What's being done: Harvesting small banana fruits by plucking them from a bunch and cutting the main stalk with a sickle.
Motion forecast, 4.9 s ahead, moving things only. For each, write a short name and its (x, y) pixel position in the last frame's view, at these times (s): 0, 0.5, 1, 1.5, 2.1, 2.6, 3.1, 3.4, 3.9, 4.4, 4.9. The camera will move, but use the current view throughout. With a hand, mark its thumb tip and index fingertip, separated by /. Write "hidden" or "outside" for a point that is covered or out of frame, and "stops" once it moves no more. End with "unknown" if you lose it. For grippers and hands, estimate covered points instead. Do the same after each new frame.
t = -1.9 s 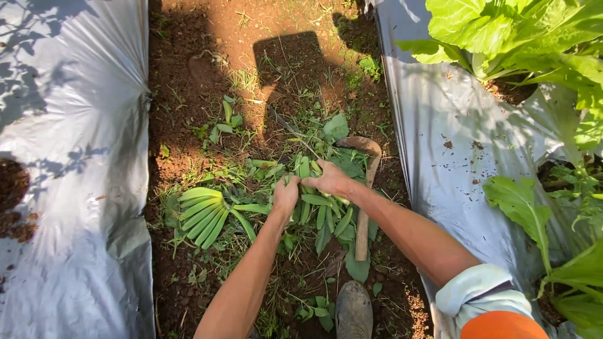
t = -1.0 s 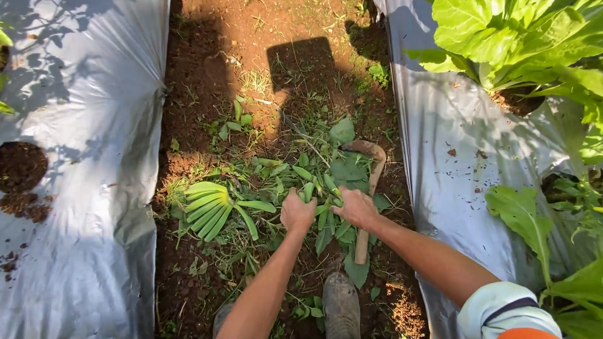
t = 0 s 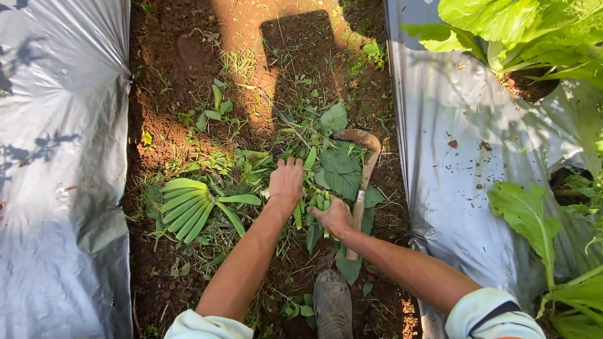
pile of loose green bananas: (318, 205) (306, 228) stops
small green banana: hidden hidden hidden (272, 143) (294, 154) (300, 150) (291, 149) (292, 151) stops
small green banana: hidden hidden hidden hidden hidden hidden (252, 170) (280, 145) (279, 161) (275, 165) (275, 165)
small green banana: hidden (272, 275) (254, 271) stops
left hand: (294, 186)/(296, 169) (280, 259)/(270, 258) (253, 161)/(256, 152) (274, 152)/(267, 148) (288, 192)/(287, 184) (287, 224)/(285, 218) (255, 154)/(257, 146) (273, 153)/(267, 153) (293, 177)/(283, 173) (279, 242)/(261, 238) (277, 225)/(272, 218)
right hand: (307, 215)/(321, 207) (289, 228)/(312, 208) (305, 170)/(316, 161) (306, 176)/(312, 154) (290, 165)/(299, 167) (294, 164)/(301, 166) (288, 155)/(285, 159) (297, 143)/(298, 142) (299, 171)/(302, 167) (298, 174)/(300, 181) (304, 229)/(314, 204)

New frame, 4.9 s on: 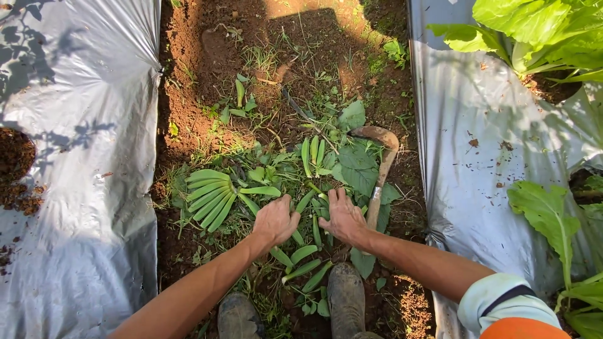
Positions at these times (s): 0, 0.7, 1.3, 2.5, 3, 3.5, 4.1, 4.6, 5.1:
pile of loose green bananas: (319, 217) (323, 221) (328, 216) (264, 162) (279, 193) (258, 193) (258, 186) stops
small green banana: hidden hidden hidden (332, 150) (305, 145) (298, 166) (285, 151) stops
small green banana: hidden hidden hidden hidden hidden hidden hidden (311, 217) (323, 157)
left hand: (295, 216)/(289, 209) (326, 234)/(305, 224) (336, 222)/(321, 217) (278, 147)/(265, 143) (298, 180)/(270, 173) (274, 182)/(266, 184) (272, 175)/(263, 176) (274, 171)/(265, 171) (275, 170)/(266, 169)
right hand: (321, 221)/(330, 197) (328, 216)/(332, 206) (331, 216)/(337, 205) (320, 154)/(320, 148) (305, 143)/(305, 136) (301, 174)/(299, 148) (318, 241)/(328, 226) (314, 207)/(315, 208) (323, 178)/(327, 174)

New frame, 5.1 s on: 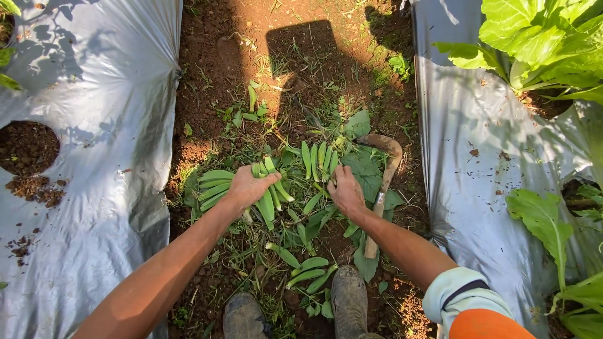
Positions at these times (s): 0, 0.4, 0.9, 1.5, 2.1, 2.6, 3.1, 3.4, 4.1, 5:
pile of loose green bananas: (269, 188) (274, 185) (264, 182) (265, 182) (270, 183) (259, 188) (257, 189) (257, 189) (259, 182) (257, 158)
left hand: (288, 173)/(277, 172) (287, 176)/(282, 178) (281, 162)/(274, 158) (278, 160)/(261, 162) (291, 166)/(286, 156) (273, 176)/(269, 159) (270, 176)/(266, 161) (270, 176)/(264, 161) (272, 166)/(265, 155) (281, 151)/(269, 147)
right hand: (330, 183)/(335, 179) (318, 173)/(318, 174) (306, 171)/(305, 172) (304, 167)/(308, 162) (296, 161)/(286, 158) (296, 157)/(300, 140) (304, 154)/(294, 142) (305, 174)/(292, 170) (298, 183)/(294, 174) (267, 177)/(264, 175)

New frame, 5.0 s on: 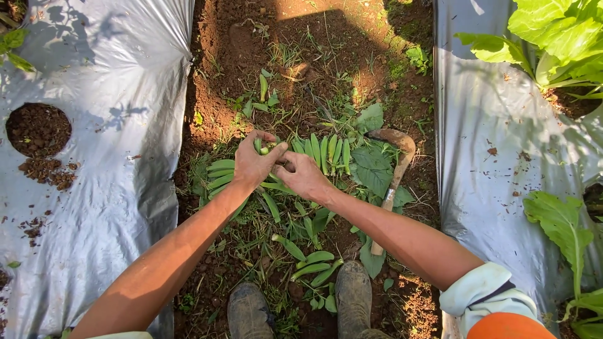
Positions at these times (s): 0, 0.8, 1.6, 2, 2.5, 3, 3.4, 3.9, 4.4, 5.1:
small green banana: (278, 187) (278, 187) (278, 187) (278, 187) (261, 189) (318, 193) (341, 183) (343, 146) (326, 146) (331, 147)
small green banana: (272, 207) (272, 207) (272, 207) (272, 207) (260, 198) (314, 210) (335, 201) (329, 171) (290, 216) (324, 191)
small green banana: (291, 248) (291, 248) (291, 248) (291, 248) (291, 248) (291, 248) (297, 253) (285, 272) (271, 227) (278, 138)
left hand: (287, 144)/(275, 140) (263, 145)/(266, 142) (260, 152)/(251, 146) (248, 180)/(236, 163) (245, 213)/(240, 169) (273, 217)/(273, 197) (274, 252)/(281, 248) (268, 267)/(275, 254) (275, 199)/(274, 172) (299, 121)/(294, 119)
right hand: (273, 170)/(270, 168) (296, 172)/(287, 164) (279, 167)/(285, 168) (287, 169)/(295, 166) (264, 208)/(270, 189) (310, 206)/(314, 201) (326, 192)/(337, 193) (344, 148)/(341, 150) (310, 149)/(334, 121) (320, 154)/(321, 135)

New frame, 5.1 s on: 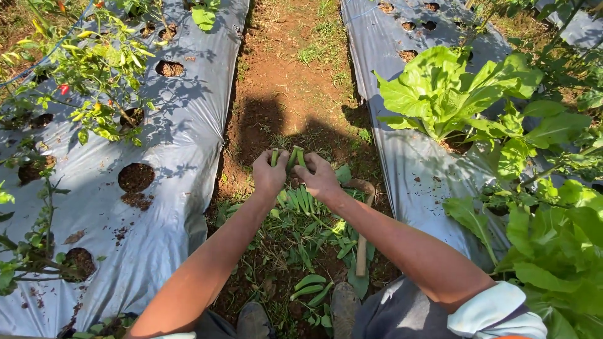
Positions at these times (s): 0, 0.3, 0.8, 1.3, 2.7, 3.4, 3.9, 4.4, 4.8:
small green banana: (301, 158) (298, 159) (292, 169) (300, 167) (327, 172) (324, 189) (320, 193) (320, 193) hidden
small green banana: (292, 160) (290, 161) (290, 186) (283, 166) (255, 172) (266, 181) (259, 179) (283, 207) (319, 195)
small green banana: (274, 158) (271, 160) (272, 158) hidden hidden hidden (264, 175) (271, 189) (276, 200)
left hand: (285, 152)/(283, 155) (281, 153)/(293, 155) (272, 148)/(287, 152) (294, 166)/(300, 178) (261, 175)/(257, 181) (268, 187)/(261, 184) (272, 182)/(273, 187) (282, 210)/(282, 204) (276, 207)/(274, 200)
right hand: (296, 165)/(297, 159) (293, 166)/(294, 161) (287, 177)/(290, 173) (300, 173)/(299, 174) (327, 178)/(330, 176) (328, 209)/(322, 197) (299, 207)/(295, 207) (290, 201)/(277, 208) (321, 201)/(324, 202)

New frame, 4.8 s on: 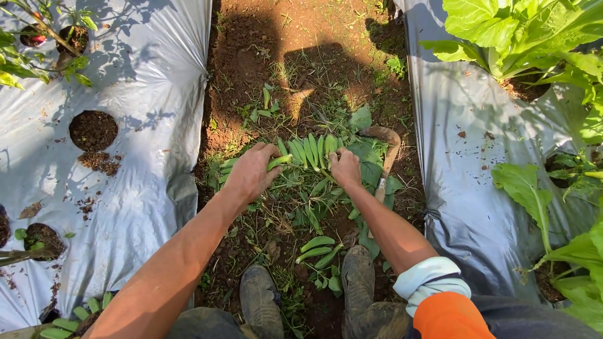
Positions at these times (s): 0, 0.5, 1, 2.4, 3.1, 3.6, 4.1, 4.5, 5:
fan-shaped green banana cluster: (228, 169) (228, 169) (241, 185) (328, 143) (349, 123) (317, 121) (317, 135) (318, 131) (314, 122)
small green banana: (279, 162) (296, 176) (322, 142) hidden hidden hidden hidden hidden hidden
left hand: (278, 169)/(276, 159) (288, 173)/(299, 170) (234, 167)/(241, 158) (330, 149)/(324, 138) (328, 119)/(313, 110) (313, 118)/(301, 105) (333, 134)/(320, 118) (333, 129)/(318, 112) (329, 124)/(308, 105)
right hand: (332, 155)/(335, 154) (297, 166)/(284, 183) (319, 147)/(324, 144) (350, 137)/(335, 138) (356, 117)/(351, 92) (322, 133)/(321, 119) (325, 149)/(331, 136) (329, 145)/(337, 135) (335, 130)/(343, 127)

